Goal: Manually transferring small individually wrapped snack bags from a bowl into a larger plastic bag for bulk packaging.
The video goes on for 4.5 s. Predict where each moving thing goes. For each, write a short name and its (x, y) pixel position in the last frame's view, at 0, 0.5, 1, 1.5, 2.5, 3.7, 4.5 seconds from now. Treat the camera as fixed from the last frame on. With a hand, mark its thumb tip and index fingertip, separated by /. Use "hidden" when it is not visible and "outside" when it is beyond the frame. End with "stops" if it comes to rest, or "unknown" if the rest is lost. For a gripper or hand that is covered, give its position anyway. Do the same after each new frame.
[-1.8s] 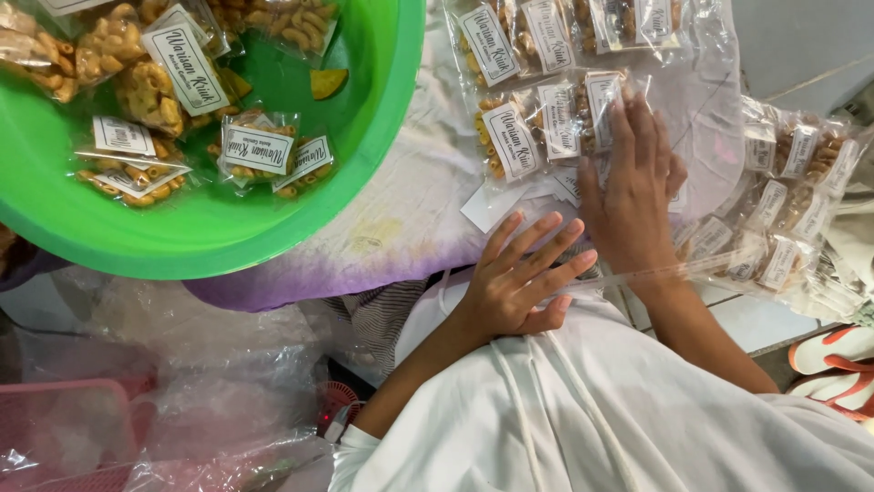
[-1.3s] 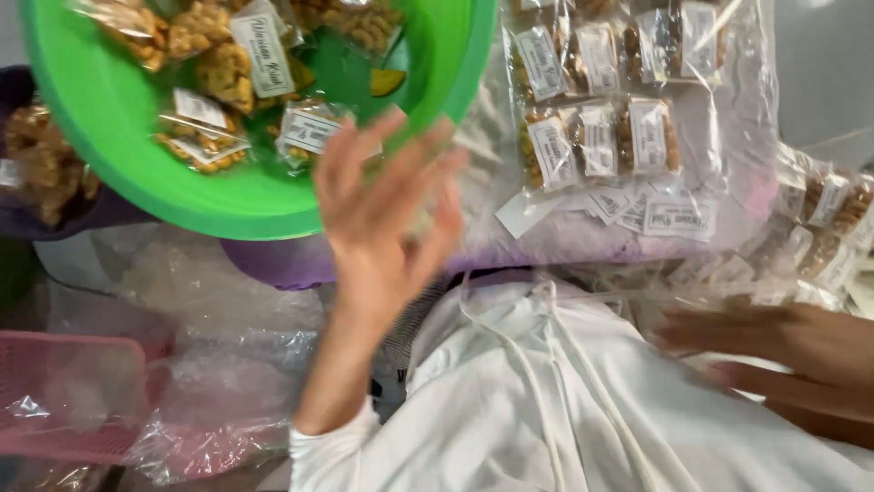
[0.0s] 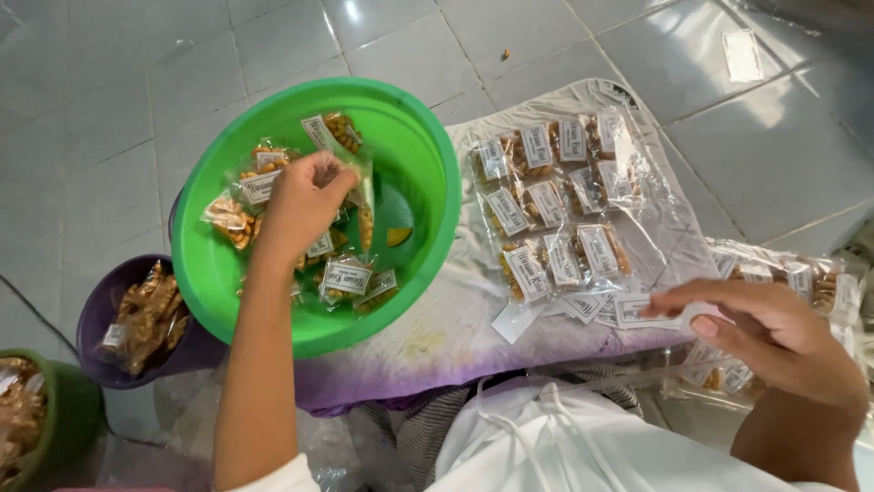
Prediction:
large clear plastic bag: (571, 212) (571, 212) (571, 212) (577, 214) (582, 226) (573, 230) (575, 225)
small labelled orange snack packet: (358, 191) (552, 288) (559, 287) (679, 404) (629, 271) (634, 232) (641, 232)
left hand: (351, 177)/(346, 191) (486, 284)/(433, 227) (554, 316)/(515, 254) (572, 360)/(585, 340) (564, 365)/(575, 349) (562, 371)/(574, 356) (562, 372)/(571, 352)
right hand: (696, 327)/(660, 301) (573, 304)/(566, 260) (562, 303)/(564, 270) (677, 369)/(670, 371) (651, 292)/(663, 268) (601, 258)/(618, 234) (587, 290)/(593, 243)

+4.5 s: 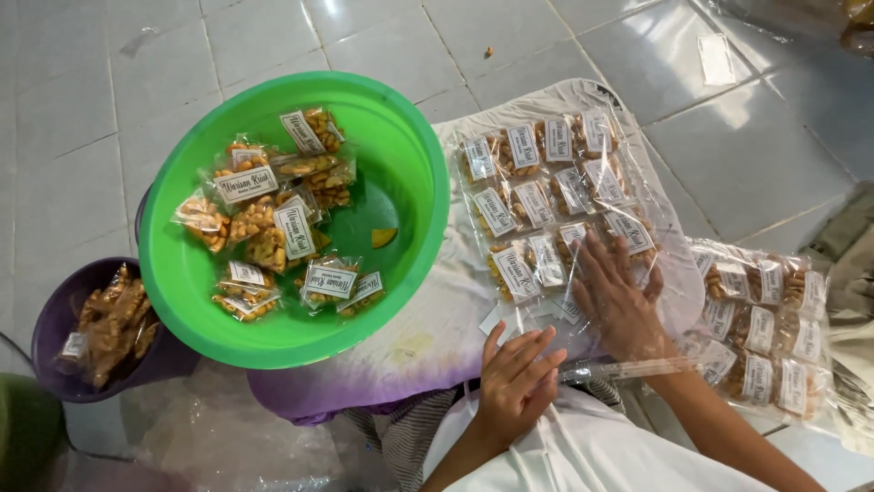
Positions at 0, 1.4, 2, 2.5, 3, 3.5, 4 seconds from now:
small labelled brown snack packet: (579, 246) (580, 261) (563, 257) (574, 248) stops
small labelled orange snack packet: (628, 232) (628, 235) (609, 249) (617, 245) (634, 257) (625, 255) (609, 241)
right hand: (575, 291)/(581, 243) (626, 273)/(628, 238) (583, 312)/(558, 256) (568, 283)/(569, 242) (567, 293)/(576, 253) (627, 290)/(631, 248) (590, 284)/(616, 247)

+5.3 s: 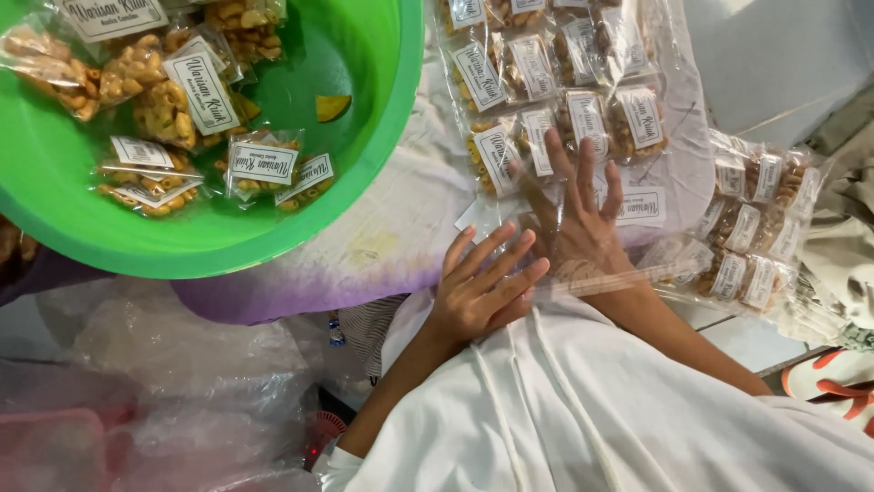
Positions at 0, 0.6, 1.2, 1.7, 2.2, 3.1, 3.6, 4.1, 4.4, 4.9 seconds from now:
large clear plastic bag: (567, 109) (569, 113) (575, 113) (577, 118) (573, 119) (570, 125) (570, 129) (586, 89) (565, 108) (561, 96)
small labelled brown snack packet: (586, 123) (585, 124) (592, 122) (592, 131) (592, 131) (592, 131) (589, 130) (620, 73) (584, 120) (591, 126)
left hand: (530, 286)/(550, 261) (532, 283)/(556, 262) (526, 277)/(551, 257) (546, 316)/(549, 267) (533, 286)/(536, 275) (493, 226)/(469, 207) (496, 217)/(493, 202) (480, 163)/(492, 147) (459, 203)/(468, 192) (498, 204)/(493, 164)
right hand: (525, 208)/(514, 162) (514, 204)/(525, 143) (545, 210)/(581, 141) (678, 64)/(652, 52) unknown

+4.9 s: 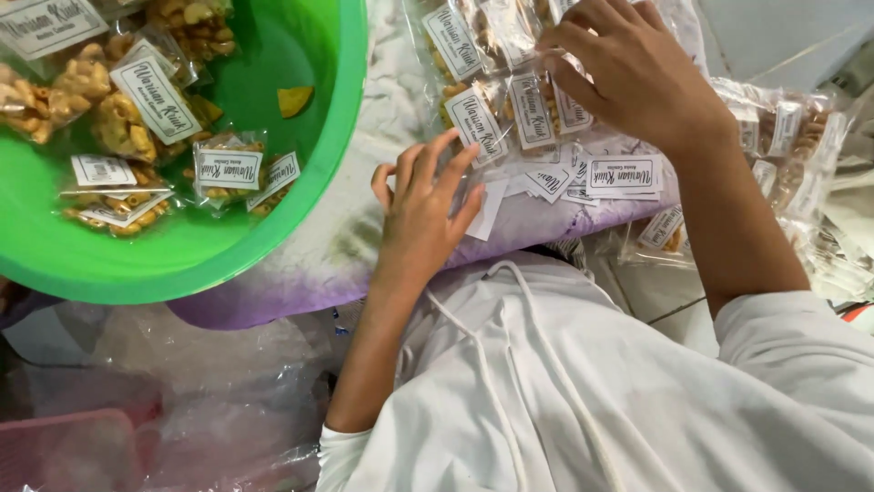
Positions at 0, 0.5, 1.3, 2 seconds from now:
large clear plastic bag: (539, 68) (540, 64) (533, 65) (544, 48)
small labelled brown snack packet: (572, 101) (568, 102) (555, 109) (555, 109)
left hand: (482, 191)/(473, 149) (481, 187)/(474, 150) (167, 376)/(153, 370) (270, 330)/(274, 327)
right hand: (554, 67)/(546, 47) (546, 75)/(545, 55) (658, 101)/(650, 100) (669, 91)/(655, 92)

